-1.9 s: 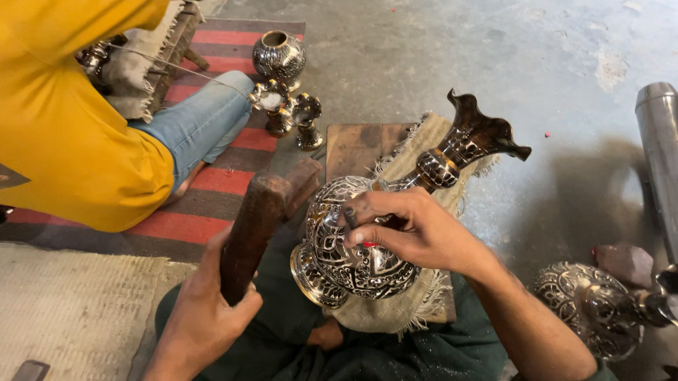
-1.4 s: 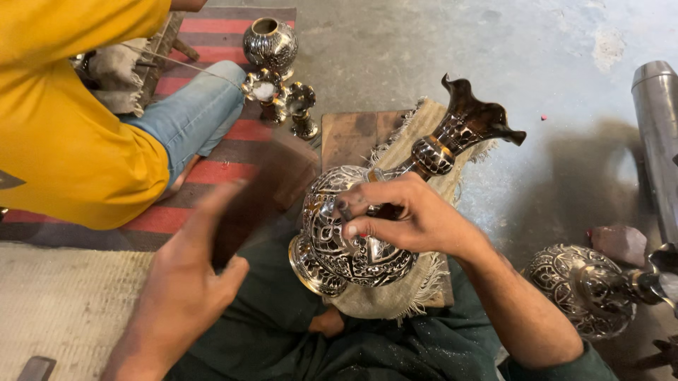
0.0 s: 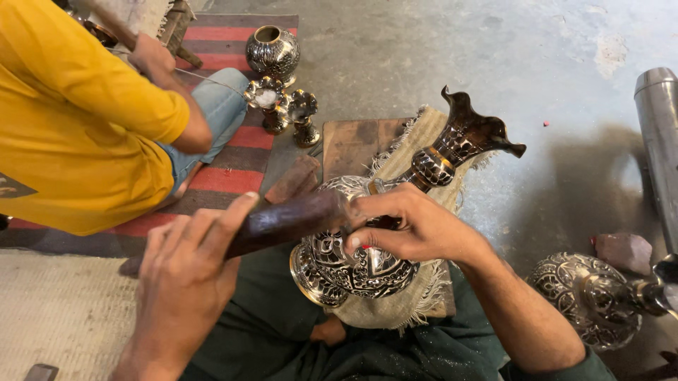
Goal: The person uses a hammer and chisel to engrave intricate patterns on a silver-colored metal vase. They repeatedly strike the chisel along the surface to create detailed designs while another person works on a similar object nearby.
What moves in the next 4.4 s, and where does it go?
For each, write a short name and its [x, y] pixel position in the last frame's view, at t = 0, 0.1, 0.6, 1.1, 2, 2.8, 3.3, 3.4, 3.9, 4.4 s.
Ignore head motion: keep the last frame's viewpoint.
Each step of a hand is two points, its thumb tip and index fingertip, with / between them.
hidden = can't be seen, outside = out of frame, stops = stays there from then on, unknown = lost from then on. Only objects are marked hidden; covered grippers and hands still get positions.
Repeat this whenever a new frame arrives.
dark wooden mallet stick: [260, 231] [245, 221] [259, 221] [233, 212] [255, 209] [261, 209] [260, 209] [262, 208] [255, 197] [242, 184]
small metal chisel: [351, 228] [345, 230] [348, 219] [338, 225] [347, 210] [347, 214] [348, 215] [348, 215] [348, 212] [353, 202]
left hand: [235, 252]/[247, 196] [245, 259]/[227, 193] [237, 254]/[250, 187] [233, 243]/[208, 176] [246, 257]/[237, 188] [247, 251]/[249, 180] [240, 241]/[242, 178] [239, 251]/[249, 184] [241, 237]/[235, 169] [243, 231]/[228, 151]
right hand: [351, 246]/[343, 241] [350, 244]/[340, 234] [349, 238]/[346, 236] [346, 238]/[336, 220] [350, 228]/[346, 222] [349, 234]/[347, 226] [351, 233]/[343, 226] [352, 231]/[344, 222] [352, 230]/[344, 229] [355, 217]/[349, 217]

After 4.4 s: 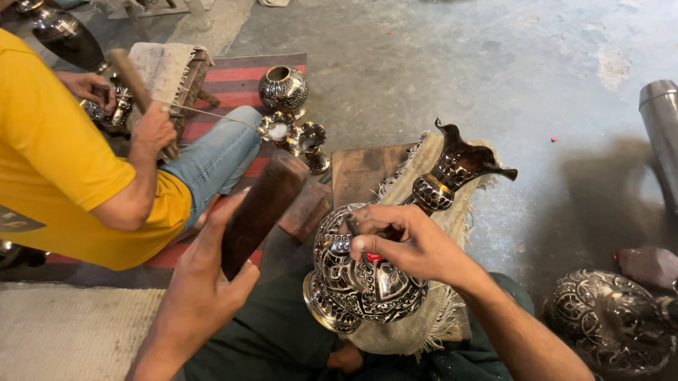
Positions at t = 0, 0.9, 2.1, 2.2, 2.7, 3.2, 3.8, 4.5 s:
dark wooden mallet stick: [254, 220] [256, 247] [279, 226] [276, 220] [277, 224] [262, 207] [275, 212] [266, 237]
small metal chisel: [355, 231] [357, 224] [358, 229] [357, 228] [360, 228] [357, 228] [358, 221] [359, 217]
left hand: [256, 262]/[242, 192] [258, 285]/[246, 225] [256, 254]/[274, 200] [257, 254]/[264, 196] [253, 252]/[272, 197] [260, 242]/[251, 184] [261, 245]/[263, 187] [236, 270]/[261, 212]
right hand: [356, 245]/[352, 245] [360, 237]/[345, 227] [361, 241]/[354, 236] [359, 241]/[354, 237] [360, 241]/[359, 247] [359, 242]/[357, 247] [360, 232]/[355, 237] [362, 227]/[350, 226]

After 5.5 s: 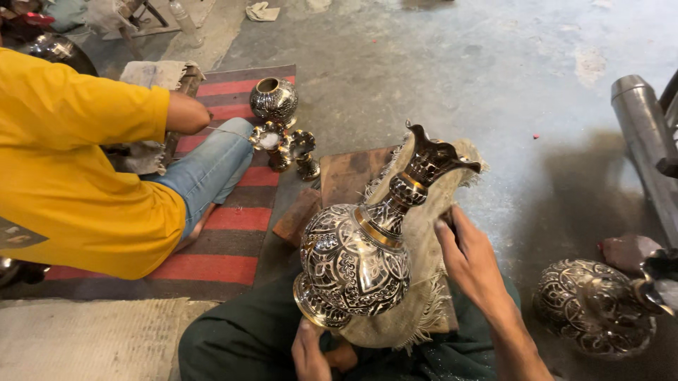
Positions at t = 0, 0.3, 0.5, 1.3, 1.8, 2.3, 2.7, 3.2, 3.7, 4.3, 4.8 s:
dark wooden mallet stick: hidden hidden hidden hidden hidden outside outside [258, 354] [260, 360] [255, 362] [260, 341]
small metal chisel: [447, 220] [475, 252] [468, 243] [376, 251] [347, 289] [339, 303] [340, 312] [341, 308] [344, 300] [347, 302] [342, 305]
left hand: [302, 322]/[320, 308] [303, 314]/[319, 296] [309, 300]/[323, 285] [301, 264]/[320, 265] [287, 362]/[284, 366] outside outside/[247, 368] outside/[235, 352] [251, 377]/[236, 346] [244, 375]/[236, 342] [238, 366]/[238, 330]
right hand: [440, 226]/[443, 225] [470, 257]/[465, 247] [461, 249]/[457, 234] [378, 269]/[366, 258] [353, 303]/[336, 284] [343, 314]/[330, 292] [342, 322]/[329, 302] [345, 317]/[334, 299] [345, 315]/[338, 304] [348, 314]/[342, 304] [347, 315]/[333, 299]

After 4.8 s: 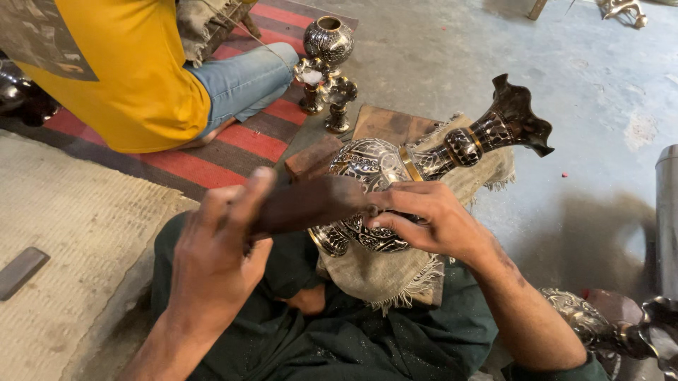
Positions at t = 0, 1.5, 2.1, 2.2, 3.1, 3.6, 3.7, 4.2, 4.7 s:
dark wooden mallet stick: [288, 208] [293, 196] [301, 193] [294, 197] [297, 183] [294, 161] [288, 176] [277, 176] [268, 150]
small metal chisel: [373, 214] [375, 198] [382, 198] [385, 197] [387, 193] [381, 185] [383, 185] [381, 173] [381, 176]
left hand: [252, 229]/[278, 179] [265, 240]/[266, 168] [259, 214]/[284, 158] [267, 214]/[281, 156] [259, 197]/[286, 145] [273, 205]/[289, 133] [260, 193]/[291, 133] [266, 218]/[264, 149] [274, 194]/[270, 116]
right hand: [375, 225]/[366, 205] [378, 209]/[368, 185] [380, 211]/[377, 202] [381, 208]/[376, 200] [380, 206]/[378, 200] [381, 197]/[375, 174] [377, 198]/[369, 185] [382, 186]/[377, 182] [383, 189]/[377, 166]

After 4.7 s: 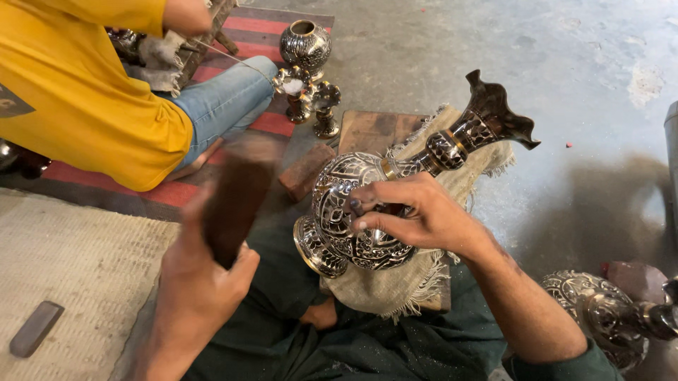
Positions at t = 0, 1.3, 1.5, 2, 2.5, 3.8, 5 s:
dark wooden mallet stick: [235, 210] [268, 210] [271, 212] [276, 201] [263, 210] [278, 201] [273, 194]
small metal chisel: [358, 212] [363, 207] [366, 208] [362, 200] [357, 196] [368, 199] [368, 199]
left hand: [250, 249]/[229, 179] [251, 229]/[255, 172] [252, 228]/[260, 173] [257, 237]/[257, 172] [241, 240]/[249, 182] [258, 229]/[268, 158] [257, 213]/[266, 152]
right hand: [362, 226]/[352, 201] [363, 220]/[353, 212] [365, 221]/[354, 213] [368, 213]/[354, 194] [359, 212]/[355, 215] [364, 214]/[360, 202] [368, 211]/[359, 201]

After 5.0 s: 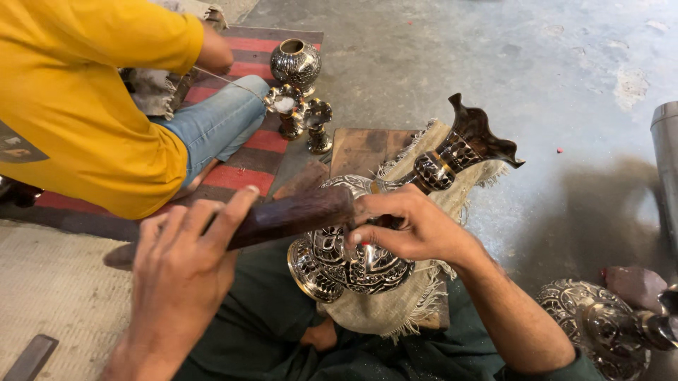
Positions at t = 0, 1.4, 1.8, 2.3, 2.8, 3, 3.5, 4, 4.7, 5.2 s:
dark wooden mallet stick: [254, 225] [254, 206] [241, 167] [262, 200] [265, 182] [266, 179] [264, 192] [252, 161] [258, 192] [255, 201]
small metal chisel: [352, 226] [355, 204] [357, 208] [358, 210] [357, 206] [357, 207] [357, 205] [359, 198] [358, 196] [364, 193]
left hand: [240, 244]/[245, 185] [241, 250]/[232, 183] [248, 221]/[229, 150] [242, 227]/[259, 160] [248, 225]/[249, 159] [247, 221]/[248, 161] [241, 218]/[257, 156] [247, 213]/[241, 136] [234, 224]/[252, 159] [249, 241]/[244, 175]
right hand: [353, 239]/[343, 228] [357, 219]/[348, 209] [357, 222]/[350, 204] [355, 223]/[355, 218] [359, 221]/[350, 199] [360, 221]/[349, 201] [357, 218]/[353, 208] [360, 212]/[354, 211] [359, 213]/[356, 218] [364, 205]/[352, 193]

